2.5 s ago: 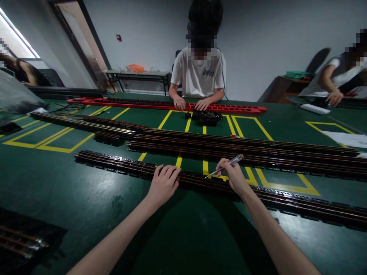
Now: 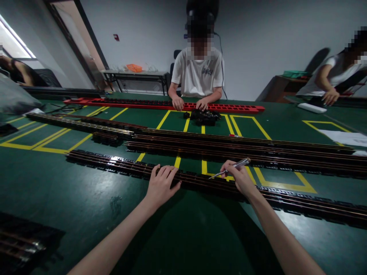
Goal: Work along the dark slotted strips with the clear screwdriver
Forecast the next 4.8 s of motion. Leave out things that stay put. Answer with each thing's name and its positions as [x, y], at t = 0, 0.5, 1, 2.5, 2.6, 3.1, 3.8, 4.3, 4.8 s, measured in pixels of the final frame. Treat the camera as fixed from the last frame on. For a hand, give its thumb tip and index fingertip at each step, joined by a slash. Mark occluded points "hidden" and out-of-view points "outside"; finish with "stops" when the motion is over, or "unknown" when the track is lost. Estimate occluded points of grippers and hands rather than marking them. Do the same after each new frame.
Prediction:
clear-handled screwdriver: [232, 168] [214, 168] [210, 167] [225, 166] [224, 166] [224, 166] [214, 167] stops
long black slotted strip with copper rails: [187, 180] [176, 177] [170, 175] [164, 173] [163, 173] [163, 173] [156, 172] stops
left hand: [178, 179]/[178, 171] [165, 175]/[174, 166] [172, 179]/[177, 167] [173, 177]/[177, 169] [173, 177]/[177, 169] [173, 177]/[177, 167] [165, 176]/[176, 167] [170, 179]/[179, 170] [175, 179]/[178, 170]
right hand: [222, 164]/[222, 172] [204, 166]/[204, 171] [201, 165]/[200, 171] [217, 164]/[216, 170] [217, 164]/[216, 170] [215, 163]/[215, 169] [205, 166]/[205, 171] [203, 167]/[202, 172] [203, 167]/[202, 172]

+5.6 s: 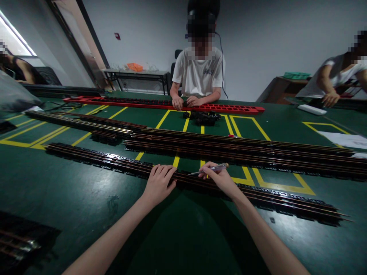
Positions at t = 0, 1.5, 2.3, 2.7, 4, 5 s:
clear-handled screwdriver: [210, 170] [223, 168] [225, 167] [225, 167] [216, 168] [222, 169]
long black slotted strip with copper rails: [153, 171] [152, 172] [152, 172] [151, 172] [144, 169] [142, 169]
right hand: [201, 167]/[200, 172] [215, 166]/[214, 171] [217, 164]/[216, 171] [216, 164]/[216, 170] [208, 165]/[206, 171] [214, 165]/[212, 171]

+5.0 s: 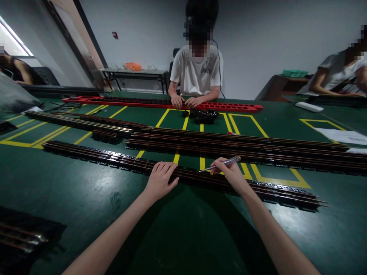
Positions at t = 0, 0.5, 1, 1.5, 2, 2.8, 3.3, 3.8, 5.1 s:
long black slotted strip with copper rails: [143, 167] [141, 166] [141, 166] [141, 166] [140, 166] [129, 163] [129, 163] [130, 163] [121, 161]
left hand: [177, 176]/[177, 166] [176, 176]/[177, 167] [176, 176]/[177, 167] [179, 177]/[175, 168] [176, 175]/[177, 167] [163, 172]/[174, 164] [170, 176]/[177, 166] [175, 176]/[177, 166] [165, 172]/[176, 164]
right hand: [213, 161]/[211, 167] [217, 161]/[218, 168] [221, 160]/[220, 167] [220, 160]/[220, 168] [217, 160]/[217, 168] [213, 162]/[213, 168] [216, 160]/[216, 168] [217, 160]/[217, 167] [215, 160]/[214, 168]

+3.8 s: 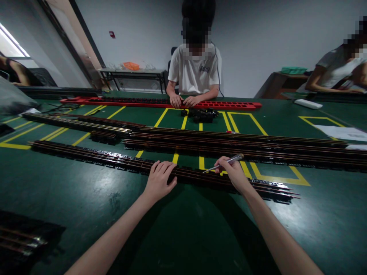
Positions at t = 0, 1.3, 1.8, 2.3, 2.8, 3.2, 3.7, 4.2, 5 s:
long black slotted strip with copper rails: [128, 163] [119, 161] [119, 161] [120, 161] [119, 161] [119, 161] [119, 161] [116, 160] [115, 160]
left hand: [174, 176]/[177, 166] [164, 172]/[175, 164] [164, 173]/[176, 164] [165, 174]/[176, 165] [172, 174]/[175, 165] [177, 175]/[175, 167] [176, 174]/[175, 166] [172, 173]/[177, 164] [171, 173]/[180, 166]

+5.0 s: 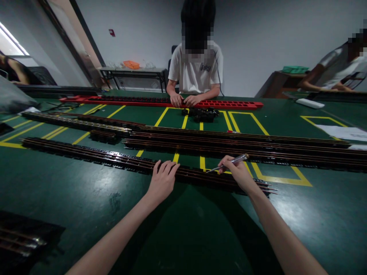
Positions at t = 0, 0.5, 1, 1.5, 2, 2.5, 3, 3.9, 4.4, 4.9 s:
clear-handled screwdriver: [229, 163] [233, 163] [235, 164] [237, 163] [236, 163] [235, 162] [236, 163] [246, 168] [252, 169] [253, 169]
long black slotted strip with copper rails: [115, 160] [114, 160] [115, 160] [114, 160] [114, 160] [113, 160] [113, 159] [135, 163] stops
left hand: [172, 173]/[180, 166] [172, 173]/[180, 167] [172, 173]/[180, 166] [172, 173]/[180, 167] [172, 173]/[179, 167] [174, 175]/[179, 166] [184, 179]/[184, 166] [209, 183]/[208, 171] stops
right hand: [220, 159]/[220, 167] [225, 160]/[225, 167] [228, 160]/[227, 167] [230, 159]/[230, 166] [229, 160]/[229, 166] [228, 159]/[228, 166] [227, 160]/[228, 167] [236, 166]/[234, 171] [243, 164]/[241, 172] [245, 164]/[246, 171]

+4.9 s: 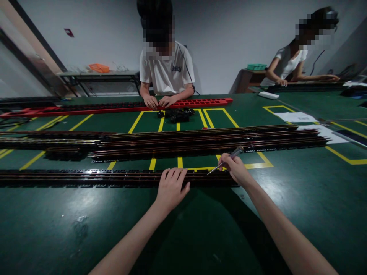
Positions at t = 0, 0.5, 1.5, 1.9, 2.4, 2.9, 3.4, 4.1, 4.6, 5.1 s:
clear-handled screwdriver: [226, 160] [225, 160] [231, 160] [237, 160] [240, 160] [241, 160] [240, 159] [244, 158] [251, 158] [256, 158]
right hand: [219, 157]/[220, 164] [217, 156]/[219, 163] [221, 157]/[223, 164] [228, 157]/[230, 163] [233, 157]/[233, 163] [232, 156]/[234, 163] [228, 158]/[233, 163] [233, 156]/[237, 163] [240, 156]/[244, 163] [245, 156]/[250, 164]

